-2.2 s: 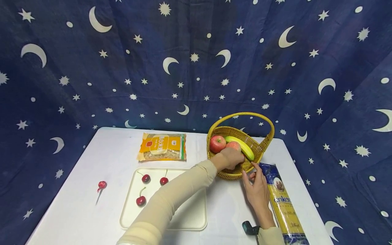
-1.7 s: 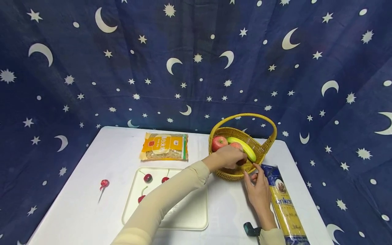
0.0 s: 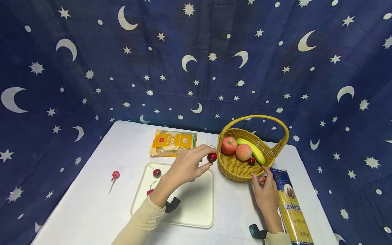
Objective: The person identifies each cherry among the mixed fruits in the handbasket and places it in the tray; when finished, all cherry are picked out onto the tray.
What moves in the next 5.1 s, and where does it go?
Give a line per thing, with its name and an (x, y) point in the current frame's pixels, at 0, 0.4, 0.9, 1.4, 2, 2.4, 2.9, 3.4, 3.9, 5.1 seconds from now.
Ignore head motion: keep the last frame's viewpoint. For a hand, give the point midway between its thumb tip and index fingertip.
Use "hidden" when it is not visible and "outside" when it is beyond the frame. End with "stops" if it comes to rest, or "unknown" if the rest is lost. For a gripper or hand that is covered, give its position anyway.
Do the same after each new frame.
dark red cherry: (212, 157) (188, 161) (174, 173) (173, 189) (173, 194) stops
left hand: (216, 159) (192, 162) (176, 175) (175, 191) (174, 195) (177, 194) (186, 183) (210, 173) (229, 169) (255, 166)

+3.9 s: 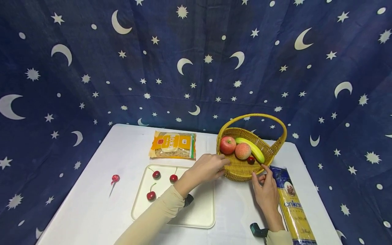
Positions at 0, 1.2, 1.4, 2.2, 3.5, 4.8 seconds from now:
dark red cherry: (251, 160) hidden hidden hidden hidden (226, 160)
left hand: (228, 169) (254, 165) (255, 164) unknown

